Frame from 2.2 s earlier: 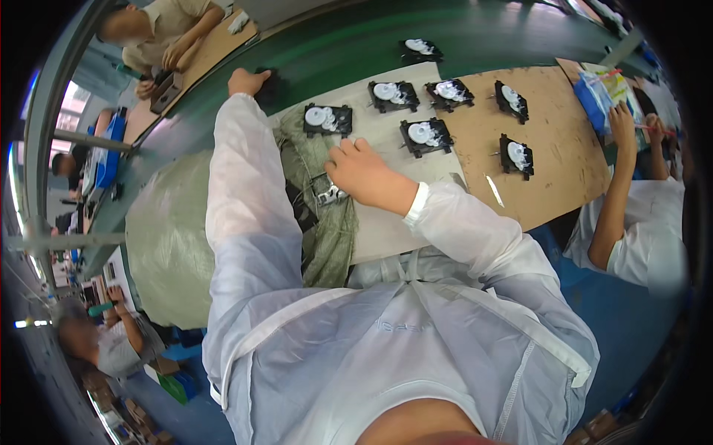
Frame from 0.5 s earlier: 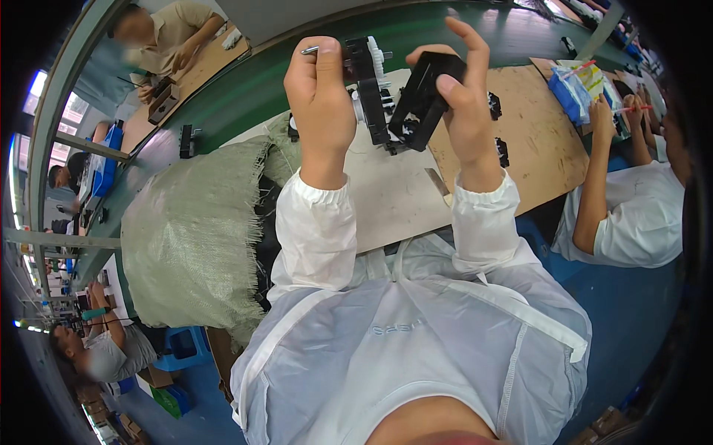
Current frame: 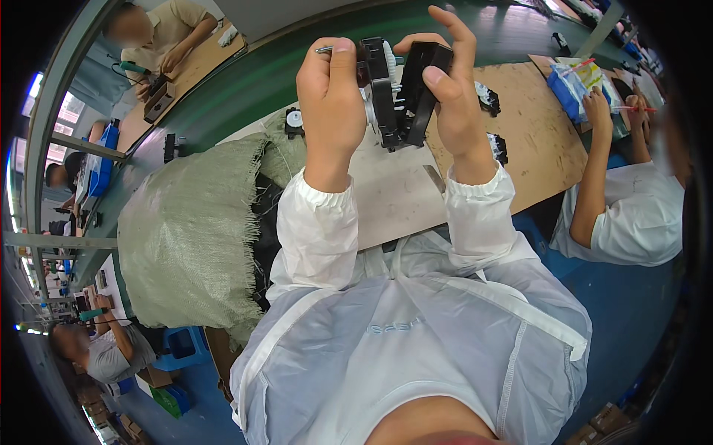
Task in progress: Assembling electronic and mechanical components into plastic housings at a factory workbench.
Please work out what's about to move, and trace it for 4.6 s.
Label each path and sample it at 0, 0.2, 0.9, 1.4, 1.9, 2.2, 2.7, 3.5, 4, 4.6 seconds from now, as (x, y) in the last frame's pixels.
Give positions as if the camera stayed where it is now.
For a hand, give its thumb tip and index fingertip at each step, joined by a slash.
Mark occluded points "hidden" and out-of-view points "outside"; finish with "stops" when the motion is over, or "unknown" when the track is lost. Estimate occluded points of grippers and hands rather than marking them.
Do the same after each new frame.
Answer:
black plastic housing cover: (423, 91) (423, 93) (413, 101) (390, 95) (334, 66) (354, 49) (314, 58) stops
black housing with white gears: (379, 91) (384, 94) (394, 101) (371, 96) (322, 70) (352, 56) (310, 59) stops
black plastic housing cover: hidden hidden hidden hidden hidden (269, 183) (271, 118) (499, 101) (613, 221) (538, 146)
black housing with white gears: (560, 43) (560, 43) (560, 43) (560, 43) (560, 43) (560, 43) (560, 43) (560, 43) (560, 43) (400, 28)
left hand: (342, 46)/(360, 54) (346, 48)/(364, 56) (363, 61)/(375, 68) (392, 103)/(381, 86) (327, 126)/(306, 113) (282, 201)/(278, 193) (254, 114)/(251, 126) (438, 240)/(431, 229) (420, 85)/(414, 86) (354, 34)/(351, 34)
right hand: (423, 71)/(428, 11) (426, 71)/(423, 13) (413, 71)/(397, 31) (421, 50)/(397, 35) (344, 33)/(334, 34) (359, 29)/(359, 27) (289, 145)/(275, 100) (501, 127)/(474, 80) (594, 238)/(612, 189) (563, 158)/(550, 121)

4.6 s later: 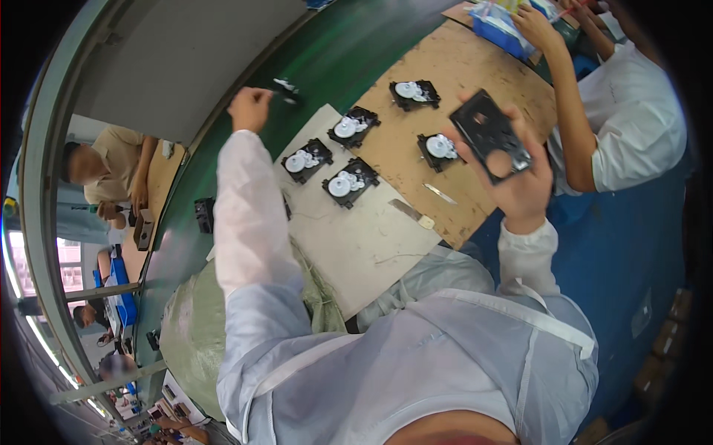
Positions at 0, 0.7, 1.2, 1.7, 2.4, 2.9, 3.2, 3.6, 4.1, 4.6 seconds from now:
black plastic housing cover: (490, 136) (346, 138) (327, 148) (314, 153) (311, 158) (314, 152) (315, 152) (316, 153) (300, 157) (250, 130)
black housing with white gears: (286, 91) (288, 183) (280, 186) (273, 190) (280, 187) (289, 177) (289, 181) (294, 180) (273, 175) (242, 143)
left hand: (268, 96)/(266, 96) (216, 127)/(251, 122) (213, 136)/(251, 130) (210, 145)/(247, 136) (223, 147)/(257, 142) (242, 142)/(267, 143) (241, 148)/(269, 149) (251, 150)/(271, 143) (319, 181)/(281, 156) (278, 217)/(247, 212)
right hand: (524, 137)/(493, 96) (357, 174)/(339, 53) (330, 184)/(311, 64) (322, 190)/(299, 77) (315, 194)/(290, 95) (319, 182)/(299, 98) (322, 178)/(297, 105) (315, 182)/(295, 106) (315, 119)/(291, 91) (247, 104)/(239, 112)

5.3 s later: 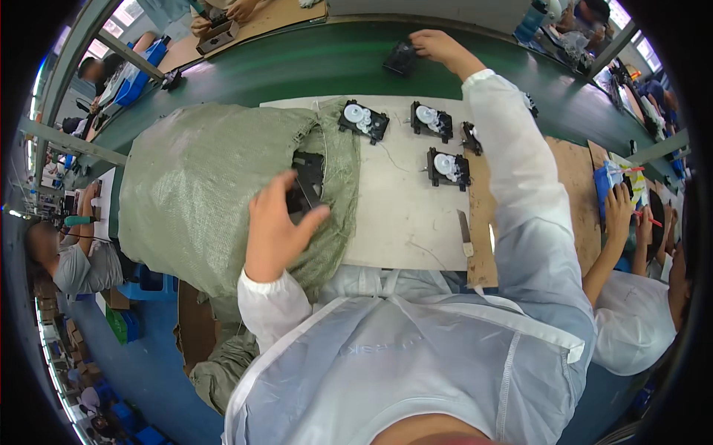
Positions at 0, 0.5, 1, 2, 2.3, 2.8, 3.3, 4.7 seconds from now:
black plastic housing cover: (401, 58) (175, 103) stops
black housing with white gears: (397, 61) (171, 102) stops
black plastic housing cover: (302, 198) (446, 140) (540, 184) (565, 196) (565, 187) (543, 170) (532, 160) (485, 120)
black housing with white gears: (530, 106) (530, 106) (530, 106) (542, 67) (529, 138) (512, 150) (508, 150) (461, 112)
left hand: (321, 217)/(302, 181) (398, 127)/(405, 87) (468, 83)/(465, 78) (514, 37)/(509, 33) (503, 69)/(513, 81) (495, 83)/(503, 97) (490, 88)/(494, 100) (474, 144)/(466, 108)
right hand: (412, 42)/(411, 38) (452, 166)/(430, 118) (556, 193)/(521, 156) (571, 202)/(560, 166) (571, 189)/(554, 145) (542, 167)/(529, 133) (533, 158)/(510, 129) (521, 116)/(499, 91)

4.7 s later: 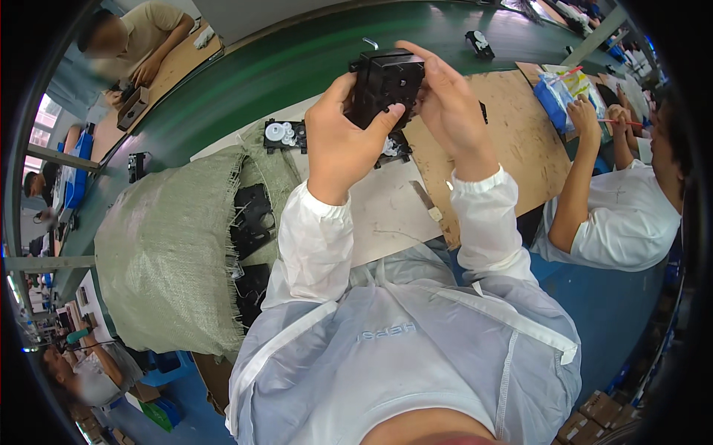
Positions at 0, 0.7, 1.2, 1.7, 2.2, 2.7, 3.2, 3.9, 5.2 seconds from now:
black plastic housing cover: (393, 87) (319, 43) (278, 69) stops
black housing with white gears: (367, 89) (315, 48) (273, 71) stops
black plastic housing cover: hidden (259, 194) (268, 171) (337, 110) (418, 128) (518, 192) (530, 183) (451, 86) (414, 91)
black housing with white gears: (480, 44) (480, 44) (480, 44) (480, 44) (480, 44) (480, 44) (449, 42) (487, 103) (402, 104)
left hand: (395, 113)/(374, 82) (260, 214)/(251, 187) (241, 179)/(233, 161) (291, 124)/(285, 105) (391, 126)/(402, 101) (415, 50)/(413, 45) (418, 42)/(415, 42) (382, 21)/(395, 27) (355, 47)/(367, 51)
right hand: (431, 66)/(402, 52) (327, 26)/(324, 34) (277, 120)/(260, 111) (346, 76)/(311, 99) (460, 115)/(406, 95) (531, 209)/(513, 165) (538, 201)/(526, 158) (453, 108)/(447, 53) (416, 117)/(409, 56)

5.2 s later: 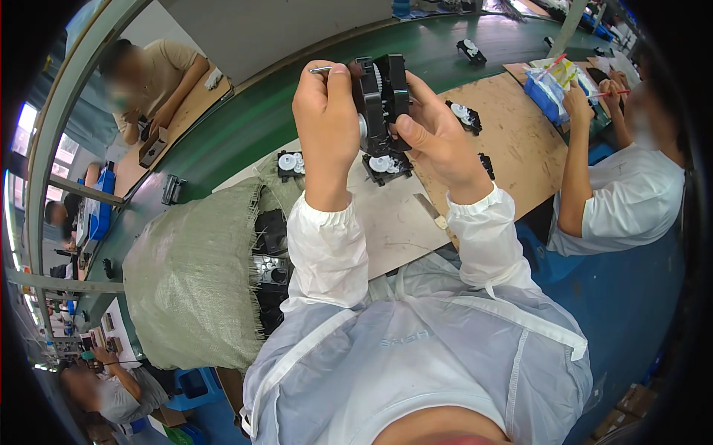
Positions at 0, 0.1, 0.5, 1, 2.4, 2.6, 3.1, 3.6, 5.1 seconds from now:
black plastic housing cover: (394, 100) (393, 98) (368, 97) (339, 86) (274, 118) stops
black housing with white gears: (371, 105) (367, 107) (344, 102) (306, 95) (270, 122) stops
black plastic housing cover: hidden hidden hidden hidden (270, 229) (274, 228) (353, 149) (484, 125) (431, 107)
black housing with white gears: hidden hidden hidden hidden (428, 65) (428, 65) (428, 65) (428, 65) (386, 106)
left hand: (339, 72)/(351, 74) (339, 74)/(349, 77) (332, 85)/(333, 76) (343, 108)/(311, 79) (285, 245)/(272, 243) (290, 231)/(276, 226) (363, 161)/(357, 144) (385, 88)/(377, 87) (363, 57)/(374, 67)
right hand: (398, 121)/(389, 72) (393, 124)/(384, 76) (372, 112)/(374, 68) (358, 54)/(340, 44) (288, 136)/(286, 134) (296, 198)/(298, 188) (363, 140)/(334, 131) (511, 140)/(495, 98) (444, 76)/(414, 51)

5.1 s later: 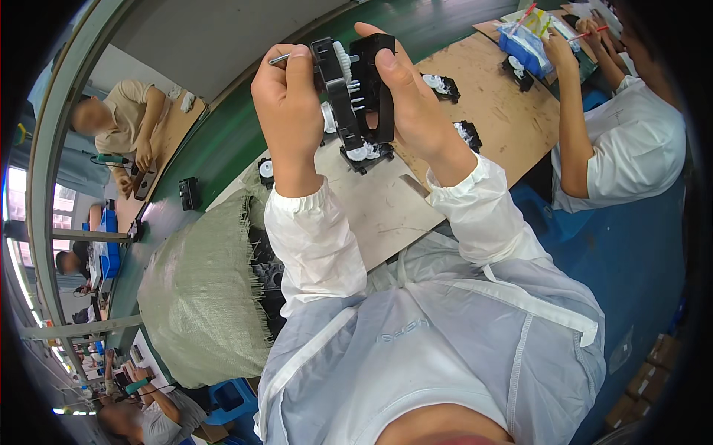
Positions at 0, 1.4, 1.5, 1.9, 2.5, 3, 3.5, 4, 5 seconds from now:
black plastic housing cover: (375, 87) (354, 113) (352, 113) (330, 100) (291, 125) (288, 92) (269, 109) (269, 109) hidden
black housing with white gears: (339, 95) (344, 122) (344, 120) (317, 107) (283, 134) (289, 98) (270, 115) (270, 115) hidden
black plastic housing cover: hidden hidden hidden hidden (265, 280) (269, 272) (256, 209) (249, 147) (214, 161)
black housing with white gears: (266, 170) (266, 170) (266, 170) (266, 170) (266, 170) (266, 170) (266, 170) (284, 163) (238, 173)
left hand: (300, 52)/(316, 59) (306, 89)/(319, 97) (307, 91)/(320, 97) (334, 113)/(324, 95) (311, 139)/(286, 126) (292, 276)/(279, 274) (295, 226)/(284, 216) (295, 181)/(289, 181) (228, 190)/(218, 182)
right hand: (387, 49)/(357, 30) (359, 74)/(332, 77) (356, 78)/(329, 77) (347, 62)/(337, 48) (305, 77)/(288, 79) (269, 79)/(265, 78) (271, 195)/(285, 217) (263, 155)/(274, 151) (236, 156)/(240, 147)

